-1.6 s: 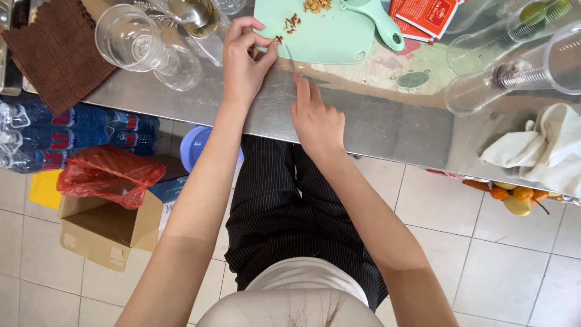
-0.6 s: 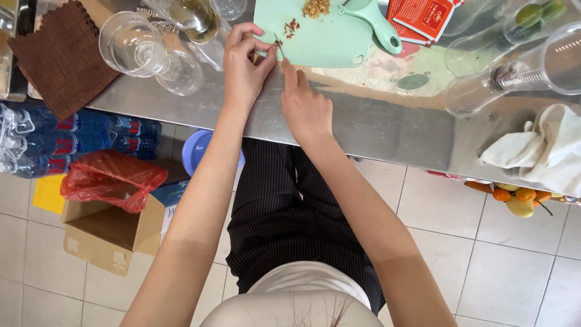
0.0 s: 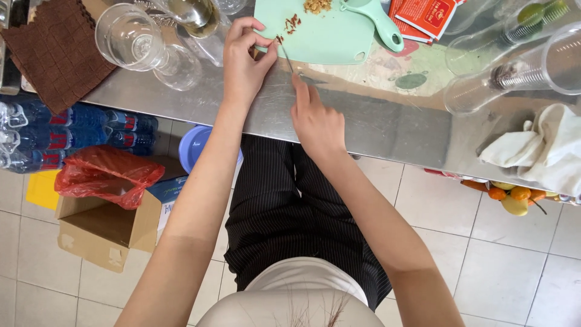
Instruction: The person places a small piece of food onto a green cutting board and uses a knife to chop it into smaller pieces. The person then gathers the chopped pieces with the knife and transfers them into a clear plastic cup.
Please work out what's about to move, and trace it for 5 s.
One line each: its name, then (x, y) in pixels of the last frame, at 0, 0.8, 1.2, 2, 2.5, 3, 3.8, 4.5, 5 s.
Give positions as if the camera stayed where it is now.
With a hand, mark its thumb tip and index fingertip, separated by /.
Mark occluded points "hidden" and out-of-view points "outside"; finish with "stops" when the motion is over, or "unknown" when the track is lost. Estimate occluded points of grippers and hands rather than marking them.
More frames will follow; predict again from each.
small paring knife: (290, 65) (293, 62) (284, 51) (288, 52) (285, 58) (285, 52) (286, 55) (285, 55) (295, 61)
right hand: (305, 101)/(297, 76) (304, 93)/(298, 71) (294, 79)/(288, 56) (295, 83)/(294, 58) (301, 91)/(292, 68) (295, 82)/(291, 59) (292, 86)/(291, 63) (302, 87)/(291, 60) (306, 93)/(301, 69)

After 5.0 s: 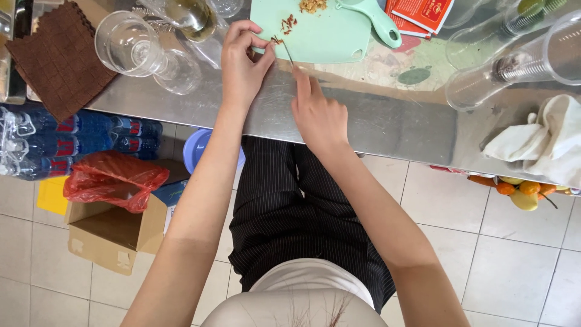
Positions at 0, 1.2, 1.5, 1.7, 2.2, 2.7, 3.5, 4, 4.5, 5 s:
small paring knife: (292, 62) (288, 65) (287, 57) (281, 52) (284, 60) (290, 58) (292, 60) (279, 50) (281, 52) (288, 62)
right hand: (305, 94)/(299, 69) (306, 97)/(297, 74) (298, 87)/(293, 64) (293, 83)/(288, 58) (304, 91)/(291, 67) (299, 86)/(295, 58) (305, 94)/(296, 63) (295, 85)/(283, 51) (301, 89)/(284, 55) (313, 101)/(295, 67)

